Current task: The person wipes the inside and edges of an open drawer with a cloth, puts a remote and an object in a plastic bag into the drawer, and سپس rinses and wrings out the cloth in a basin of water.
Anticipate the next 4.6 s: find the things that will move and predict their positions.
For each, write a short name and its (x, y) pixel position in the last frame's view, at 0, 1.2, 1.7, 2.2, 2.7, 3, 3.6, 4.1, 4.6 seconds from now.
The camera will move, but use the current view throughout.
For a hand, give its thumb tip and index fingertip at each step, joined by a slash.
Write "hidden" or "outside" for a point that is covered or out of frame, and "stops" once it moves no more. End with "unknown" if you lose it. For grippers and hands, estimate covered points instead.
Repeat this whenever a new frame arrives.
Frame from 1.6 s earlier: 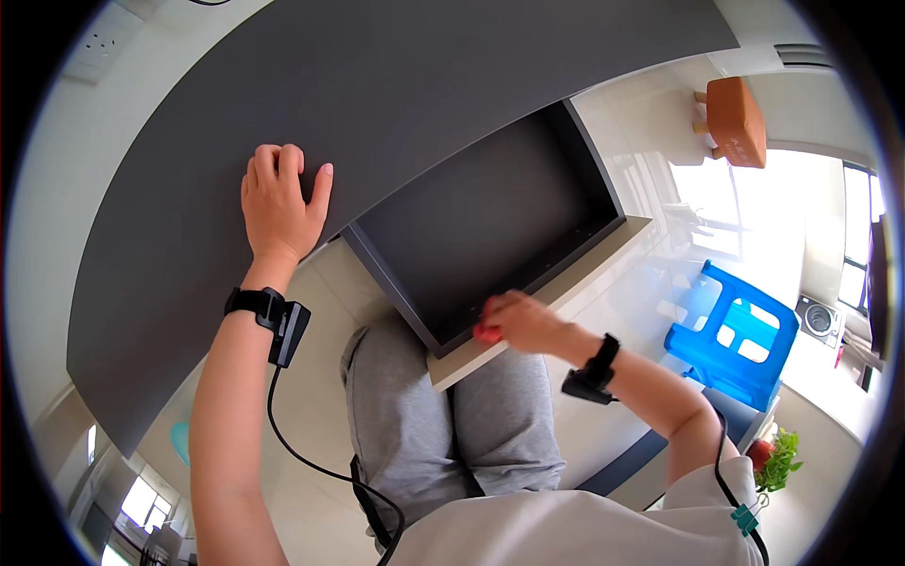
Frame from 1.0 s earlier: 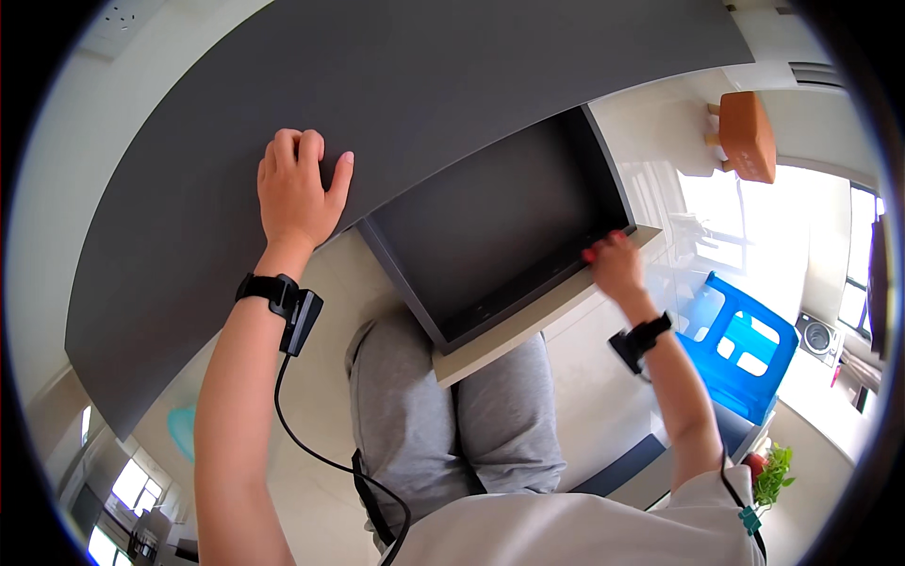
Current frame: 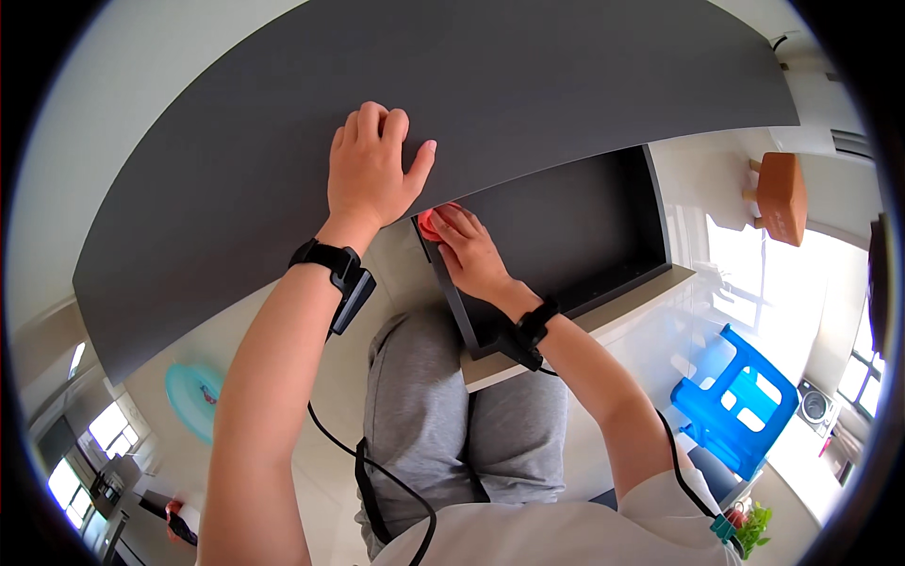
red cloth: (436, 222) (548, 331) (546, 328) (686, 213) (649, 193) (651, 232) (656, 246) (658, 259) (469, 258)
left hand: (425, 141)/(402, 135) (423, 140)/(398, 138) (414, 141)/(391, 135) (408, 146)/(385, 144) (410, 152)/(387, 146) (413, 151)/(391, 147) (415, 152)/(395, 146) stops
right hand: (448, 242)/(431, 213) (560, 335)/(551, 334) (555, 337)/(554, 338) (691, 204)/(679, 193) (648, 173)/(632, 168) (652, 218)/(644, 231) (654, 222)/(644, 232) (658, 227)/(654, 235) (476, 268)/(474, 255)

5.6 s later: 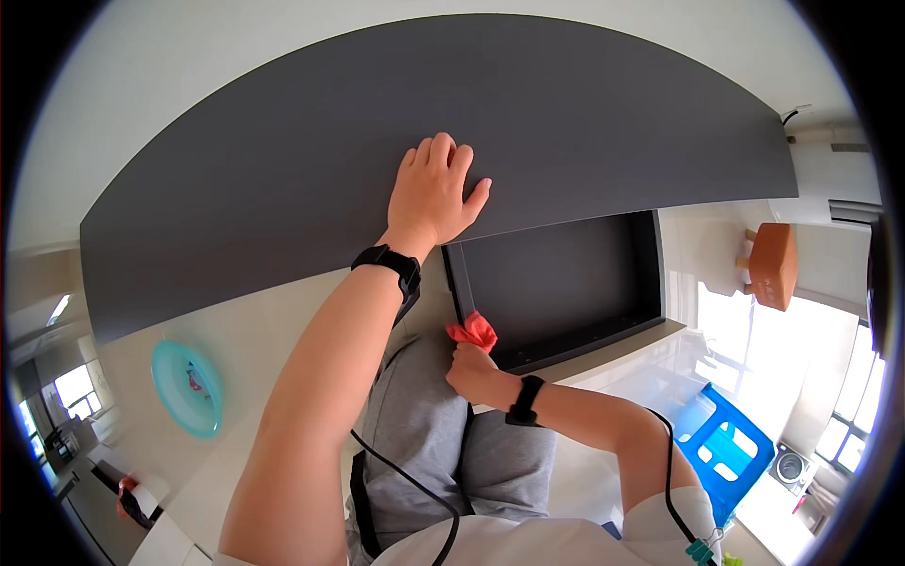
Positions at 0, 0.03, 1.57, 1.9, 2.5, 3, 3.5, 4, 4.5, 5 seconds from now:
red cloth: (474, 333) (476, 335) (602, 355) (501, 390) (677, 326) (642, 293) (647, 213) (648, 314) (564, 341) (560, 326)
right hand: (465, 381)/(467, 380) (467, 384)/(468, 384) (586, 362)/(583, 348) (492, 416)/(480, 395) (663, 326)/(660, 324) (646, 299)/(639, 286) (648, 221)/(646, 210) (646, 310)/(647, 307) (567, 345)/(568, 337) (569, 327)/(570, 320)

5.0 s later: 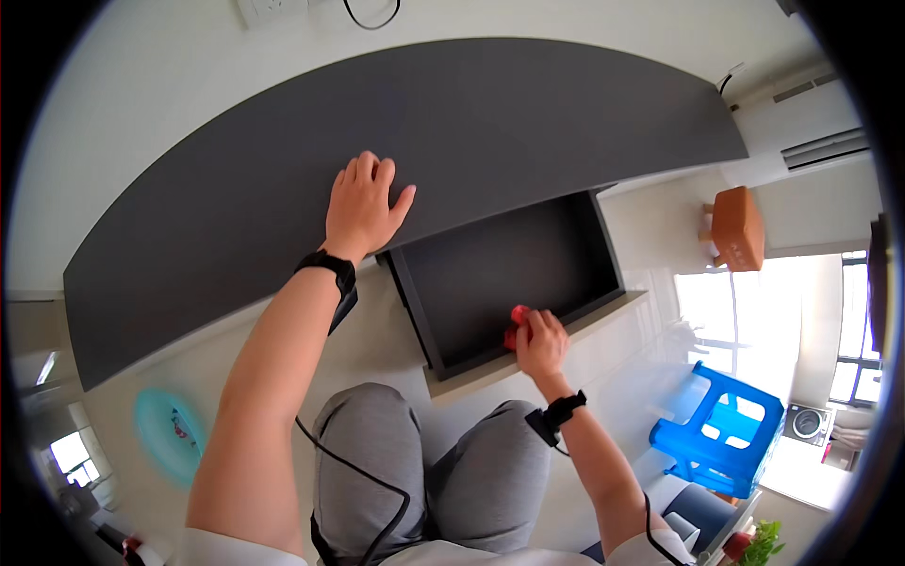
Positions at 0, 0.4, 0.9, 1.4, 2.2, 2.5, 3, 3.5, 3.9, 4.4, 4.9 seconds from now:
red cloth: (518, 324) (515, 317) (518, 324) (527, 327) (536, 321) (533, 322) (538, 320) (543, 329) (283, 396) (257, 409) (241, 412)
turquoise plastic basin: (171, 434) (171, 434) (171, 434) (171, 434) (184, 425) (211, 429) (266, 409) (276, 397) stops
left hand: (407, 189)/(387, 177) (404, 183)/(382, 174) (393, 177)/(376, 172) (206, 394)/(178, 385) (213, 426)/(203, 416) (254, 429)/(241, 422) (329, 416)/(313, 400) (339, 409)/(325, 391) (248, 390)/(243, 372) (232, 410)/(240, 403) (210, 422)/(217, 417)
right hand: (527, 324)/(526, 317) (525, 312)/(525, 309) (531, 314)/(532, 312) (539, 318)/(540, 311) (545, 313)/(547, 304) (545, 312)/(545, 304) (548, 311)/(548, 302) (548, 300)/(556, 306) (306, 401)/(297, 387) (262, 398)/(264, 388) (273, 390)/(271, 383)

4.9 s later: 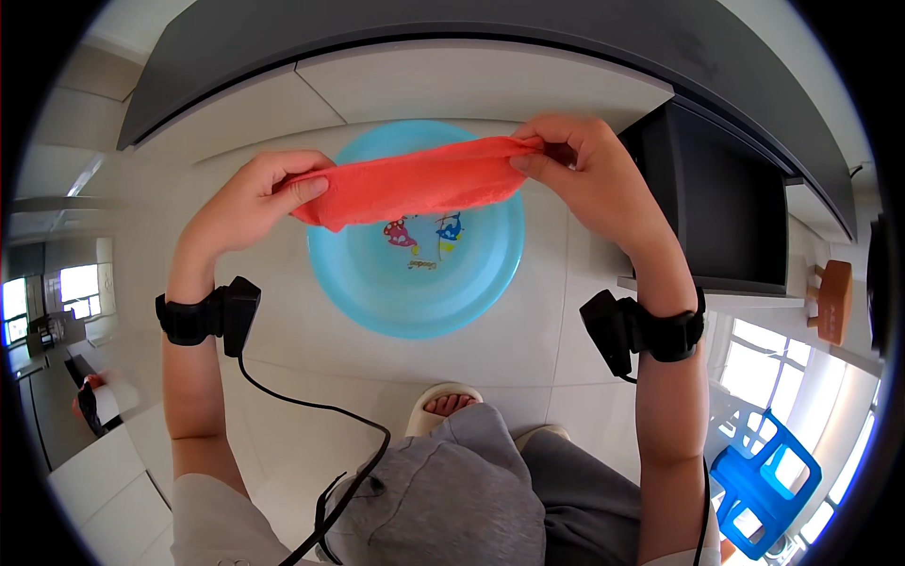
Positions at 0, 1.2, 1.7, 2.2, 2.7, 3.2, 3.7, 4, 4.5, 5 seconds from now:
red cloth: (413, 181) (394, 220) (416, 213) (405, 213) (404, 224) (407, 228) (402, 233) (401, 231) (396, 212) (411, 198)
left hand: (324, 185)/(336, 188) (343, 220)/(347, 208) (394, 207)/(393, 203) (395, 203)/(414, 209) (420, 225)/(422, 214) (427, 254)/(418, 238) (411, 243)/(402, 239) (386, 234)/(384, 228) (398, 234)/(392, 207) (398, 193)/(397, 189)
right hand: (522, 158)/(514, 150) (443, 212)/(437, 196) (428, 214)/(430, 207) (406, 186)/(420, 191) (402, 162)/(393, 203) (391, 159)/(406, 205) (400, 172)/(403, 214) (414, 173)/(413, 211) (417, 156)/(407, 183) (432, 212)/(432, 189)

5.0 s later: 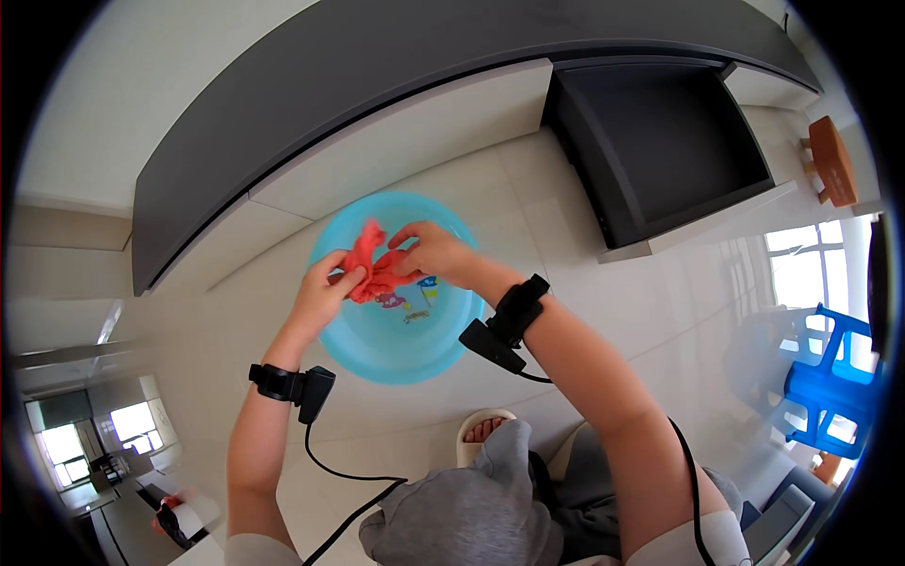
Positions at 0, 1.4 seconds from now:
red cloth: (375, 267) (388, 220)
left hand: (360, 268)/(363, 264) (343, 207)/(352, 222)
right hand: (394, 272)/(392, 253) (430, 189)/(414, 198)

